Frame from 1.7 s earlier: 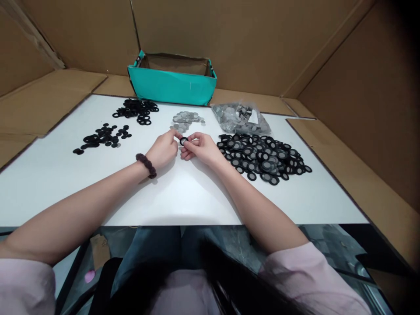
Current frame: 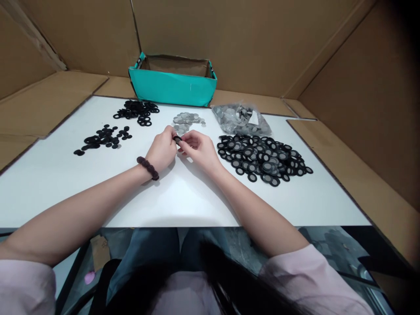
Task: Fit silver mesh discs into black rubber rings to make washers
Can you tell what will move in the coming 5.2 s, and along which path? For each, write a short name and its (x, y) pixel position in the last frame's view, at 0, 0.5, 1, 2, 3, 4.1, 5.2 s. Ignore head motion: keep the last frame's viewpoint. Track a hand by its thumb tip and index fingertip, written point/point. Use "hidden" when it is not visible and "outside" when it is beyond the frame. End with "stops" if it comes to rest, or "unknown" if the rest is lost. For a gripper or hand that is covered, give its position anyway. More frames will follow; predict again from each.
black rubber ring with silver mesh disc: (178, 140) (181, 139) stops
left hand: (172, 142)/(177, 140) (176, 146)/(182, 140) (169, 138)/(176, 134) (181, 130)/(185, 136) (189, 139)/(186, 145) (183, 137)/(181, 137) (187, 139)/(184, 143)
right hand: (178, 142)/(182, 143) (184, 140)/(187, 140) (181, 136)/(186, 135) (181, 137)/(184, 138) (181, 140)/(186, 143) stops

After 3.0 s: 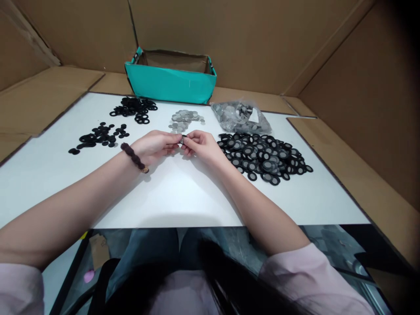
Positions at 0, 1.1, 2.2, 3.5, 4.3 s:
left hand: (188, 137)/(185, 144) (182, 136)/(179, 136) (185, 138)/(182, 142) (180, 137)/(182, 138) (182, 142)/(180, 147)

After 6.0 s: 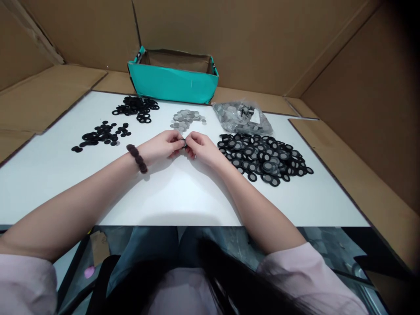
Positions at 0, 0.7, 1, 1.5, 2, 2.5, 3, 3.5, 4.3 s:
left hand: (187, 145)/(183, 148) (185, 145)/(182, 149) (184, 139)/(182, 143) (185, 141)/(182, 145) (185, 141)/(184, 138) (186, 141)/(184, 143) (185, 139)/(184, 138) stops

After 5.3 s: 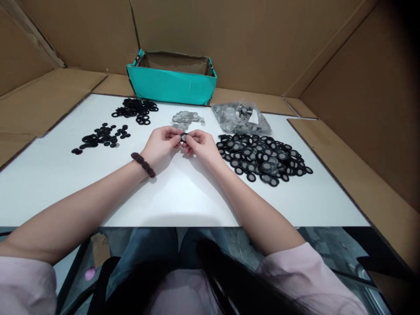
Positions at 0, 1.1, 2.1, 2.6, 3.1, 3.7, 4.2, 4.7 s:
left hand: (182, 137)/(184, 135) (167, 128)/(171, 128) (170, 130)/(173, 131) (164, 134)/(171, 135) (182, 134)/(182, 139) (181, 134)/(180, 139) (182, 130)/(182, 138) (184, 138)/(181, 140)

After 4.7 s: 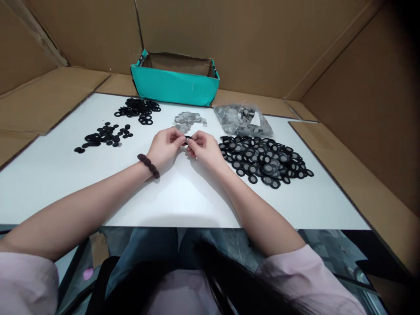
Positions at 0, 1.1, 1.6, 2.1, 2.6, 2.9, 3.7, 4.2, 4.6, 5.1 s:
black rubber ring with silver mesh disc: (188, 138) (189, 139) (188, 135) (188, 131) (235, 139) (274, 141) hidden hidden hidden hidden
left hand: (187, 139)/(184, 141) (187, 139)/(190, 136) (170, 121)/(174, 128) (126, 113)/(134, 114) (118, 101)/(127, 100) (118, 103)/(126, 100) (94, 98)/(101, 90) (92, 99)/(101, 91) (99, 102)/(112, 99) (100, 106)/(105, 97)
right hand: (187, 142)/(191, 144) (189, 138)/(190, 135) (188, 140)/(189, 133) (189, 138)/(186, 128) (237, 142)/(235, 135) (271, 142)/(269, 137) (206, 96)/(200, 103) (149, 102)/(146, 105) (136, 100)/(134, 102) (133, 101)/(133, 100)

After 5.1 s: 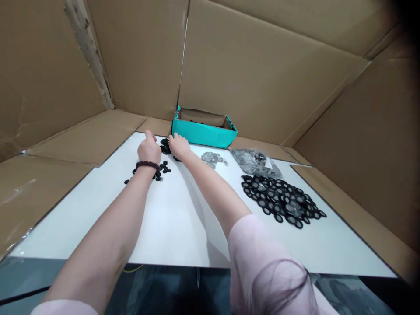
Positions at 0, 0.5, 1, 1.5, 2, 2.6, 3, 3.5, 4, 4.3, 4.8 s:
black rubber ring: hidden (178, 138) (219, 162) (227, 176) (229, 176) (229, 179) stops
left hand: (151, 144)/(156, 137) (157, 145)/(164, 142) (188, 152)/(189, 151) (220, 174)/(220, 180) (215, 185)/(223, 192) (251, 188)/(234, 213) (257, 196)/(236, 218) (256, 201)/(240, 221) (255, 203)/(243, 223) (251, 196)/(243, 210) (233, 171)/(223, 196)
right hand: (173, 141)/(171, 139) (181, 135)/(179, 136) (221, 157)/(221, 162) (231, 172)/(228, 175) (235, 174)/(231, 176) (233, 176)/(230, 178) (231, 176)/(229, 179) (230, 177)/(228, 179) stops

